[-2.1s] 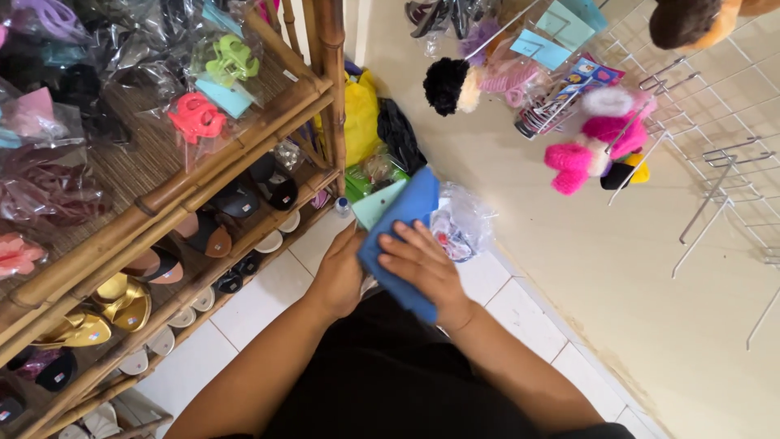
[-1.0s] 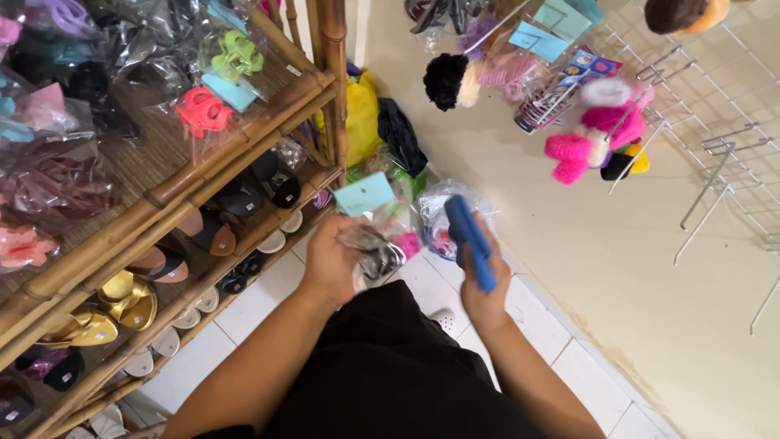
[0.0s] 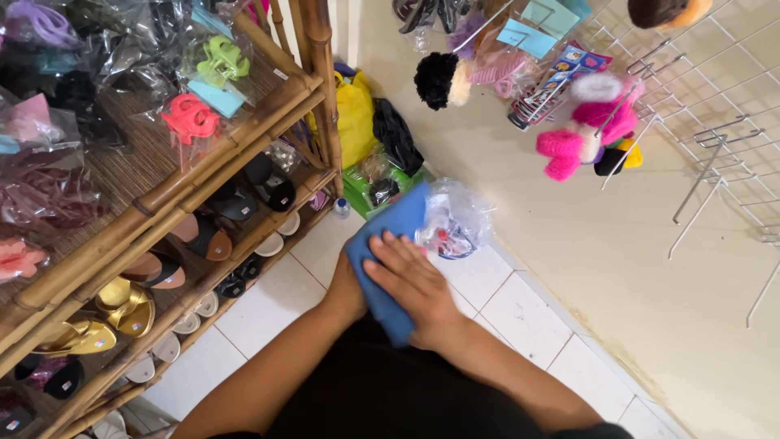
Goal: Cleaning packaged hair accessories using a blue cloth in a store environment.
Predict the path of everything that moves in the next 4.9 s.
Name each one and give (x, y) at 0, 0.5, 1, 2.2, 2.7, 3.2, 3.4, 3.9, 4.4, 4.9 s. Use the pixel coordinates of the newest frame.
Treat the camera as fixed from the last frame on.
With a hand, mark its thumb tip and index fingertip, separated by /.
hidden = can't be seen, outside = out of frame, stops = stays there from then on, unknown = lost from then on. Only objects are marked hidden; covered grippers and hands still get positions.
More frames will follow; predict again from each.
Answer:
blue cleaning cloth: (388, 256) (400, 221) (456, 237) (426, 219) (386, 235) (398, 196) (375, 223) (383, 249) (386, 238) (446, 207)
bag of black and pink hair clips with light blue header card: (393, 258) (388, 264) (400, 252) (394, 236) (386, 219) (382, 240) (380, 234) (374, 213) (387, 213) (358, 217)
left hand: (375, 237)/(393, 230) (369, 232)/(393, 226) (367, 224)/(401, 226) (353, 218)/(383, 187) (347, 215)/(373, 189) (353, 205)/(388, 198) (338, 198)/(372, 180) (345, 193)/(365, 189) (367, 213)/(384, 199) (316, 198)/(339, 180)
right hand: (410, 266)/(402, 238) (396, 241)/(390, 213) (451, 236)/(436, 221) (417, 223)/(413, 190) (389, 255)/(373, 213) (389, 229)/(376, 179) (372, 253)/(358, 206) (384, 285)/(359, 260) (384, 269)/(373, 238) (439, 211)/(437, 180)

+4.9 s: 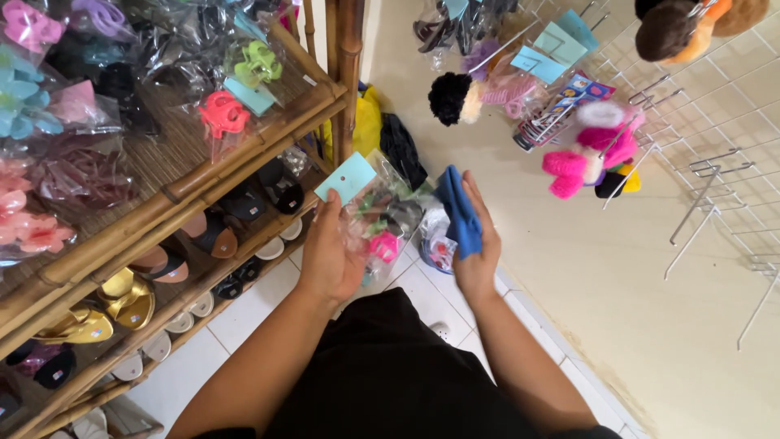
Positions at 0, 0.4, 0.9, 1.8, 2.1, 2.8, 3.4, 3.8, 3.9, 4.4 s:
blue cleaning cloth: (459, 213) (388, 264) (461, 230) (449, 213) (432, 235) (468, 230) (450, 249) (431, 226) (420, 239) (416, 232)
bag of black and pink hair clips with light blue header card: (375, 216) (370, 212) (395, 230) (418, 249) (411, 230) (423, 272) (410, 253) (406, 262) (396, 255) (396, 259)
left hand: (337, 195)/(359, 180) (376, 211)/(377, 193) (404, 235)/(397, 203) (408, 248)/(419, 224) (414, 239)/(407, 193) (407, 237)/(412, 206) (388, 237)/(412, 229) (399, 241)/(420, 235) (389, 233)/(410, 226) (384, 228)/(406, 222)
right hand: (452, 217)/(453, 187) (383, 289)/(379, 260) (441, 244)/(452, 212) (444, 218)/(435, 188) (437, 246)/(434, 211) (443, 247)/(444, 225) (444, 264)/(433, 245) (422, 240)/(418, 216) (411, 255)/(405, 231) (406, 247)/(397, 224)

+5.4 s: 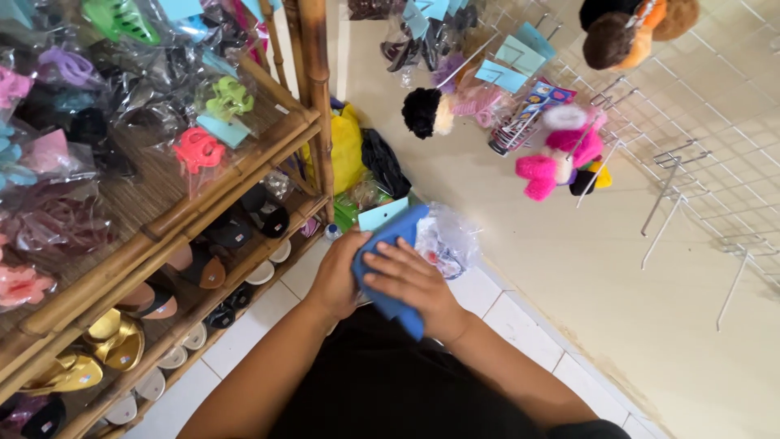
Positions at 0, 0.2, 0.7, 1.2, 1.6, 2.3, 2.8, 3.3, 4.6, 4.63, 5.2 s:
blue cleaning cloth: (390, 266) (430, 257) (486, 263) (447, 264) (513, 267) (729, 424) outside outside hidden hidden outside
bag of black and pink hair clips with light blue header card: (384, 238) (384, 259) (427, 261) (422, 275) (468, 287) (675, 388) outside outside outside outside outside
left hand: (361, 233)/(383, 230) (366, 234)/(391, 212) (416, 238)/(438, 220) (426, 236)/(451, 230) (466, 257)/(488, 252) (673, 345)/(690, 359) outside outside unknown
right hand: (393, 291)/(375, 274) (429, 274)/(414, 259) (486, 270)/(482, 250) (438, 279)/(438, 249) (506, 266)/(508, 242) (728, 402)/(698, 377) outside outside unknown

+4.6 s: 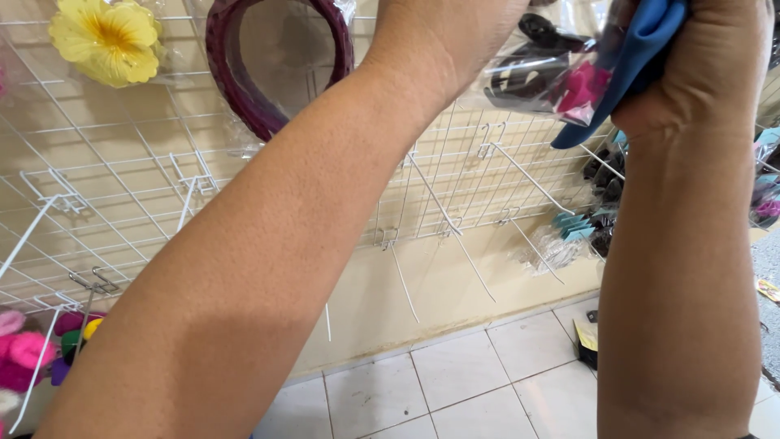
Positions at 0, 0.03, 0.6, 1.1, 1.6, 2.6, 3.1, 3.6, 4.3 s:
blue cleaning cloth: (631, 59) (634, 59) (567, 67) (534, 49) (500, 155) outside outside outside hidden
bag of black and pink hair clips with light blue header card: (551, 63) (552, 63) (501, 60) (479, 44) (452, 32) hidden hidden hidden hidden
left hand: outside/(502, 13) outside/(502, 13) outside/(464, 22) (442, 39)/(423, 2) (406, 204)/(371, 128) outside outside unknown
right hand: outside outside outside outside (534, 110)/(492, 97) outside outside outside unknown

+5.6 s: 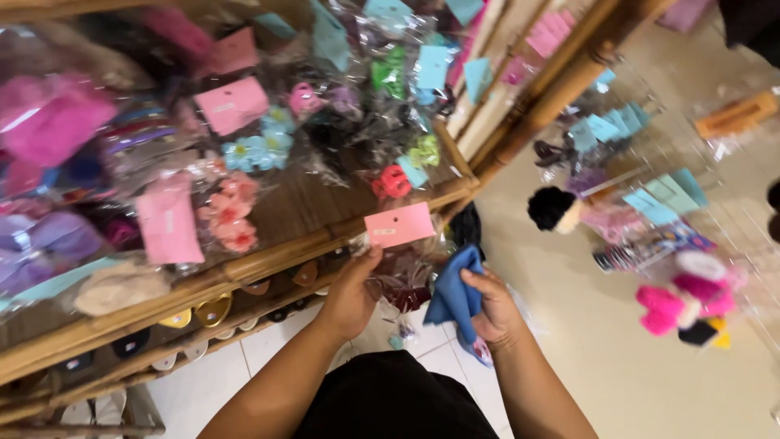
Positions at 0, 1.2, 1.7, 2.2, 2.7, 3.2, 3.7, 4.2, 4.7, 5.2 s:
blue cleaning cloth: (455, 293) (634, 379) (678, 395) (677, 427) outside outside outside (636, 426) outside outside
bag of maroon hair clips with pink header card: (403, 259) (533, 372) (573, 405) (586, 404) (580, 397) (584, 392) (594, 410) (582, 417) (595, 421) (587, 427)
left hand: (375, 250)/(399, 242) (548, 352)/(556, 357) (594, 393)/(597, 395) (610, 400)/(611, 391) (598, 393)/(607, 394) (596, 387)/(606, 383) (618, 409)/(622, 403) (595, 413)/(601, 399) (612, 423)/(616, 404) (629, 423)/(636, 421)
right hand: (468, 273)/(451, 266) (618, 395)/(619, 372) (669, 409)/(672, 385) outside/(672, 426) outside outside outside outside outside outside/(652, 419)

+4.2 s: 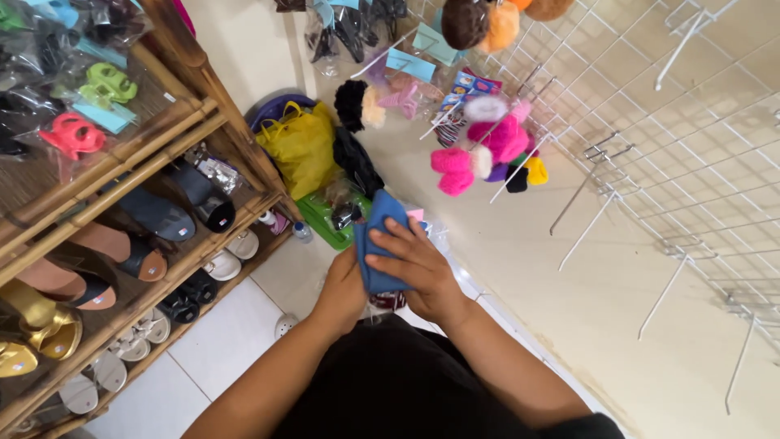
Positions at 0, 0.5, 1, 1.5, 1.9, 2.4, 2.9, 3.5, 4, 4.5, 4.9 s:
blue cleaning cloth: (383, 244) (369, 255) (448, 267) (448, 268) (419, 287) (415, 295) (381, 276) (367, 265) (378, 237) (441, 269) (402, 244)
bag of maroon hair clips with pink header card: (390, 266) (392, 262) (391, 272) (415, 243) (392, 260) (388, 277) (393, 284) (385, 281) (384, 285) (362, 259) (381, 276)
left hand: (368, 253)/(383, 240) (374, 253)/(384, 236) (368, 243)/(391, 241) (401, 254)/(373, 212) (398, 273)/(390, 214) (382, 256)/(393, 235) (375, 265)/(384, 249) (373, 270)/(380, 250) (357, 239)/(375, 225) (331, 233)/(355, 226) (352, 252)/(373, 245)
right hand: (400, 271)/(375, 261) (398, 271)/(376, 258) (449, 259)/(437, 236) (433, 262)/(435, 247) (411, 292)/(404, 257) (407, 297)/(401, 264) (402, 284)/(384, 262) (389, 283)/(365, 265) (396, 262)/(378, 235) (434, 292)/(417, 277) (415, 267)/(392, 251)

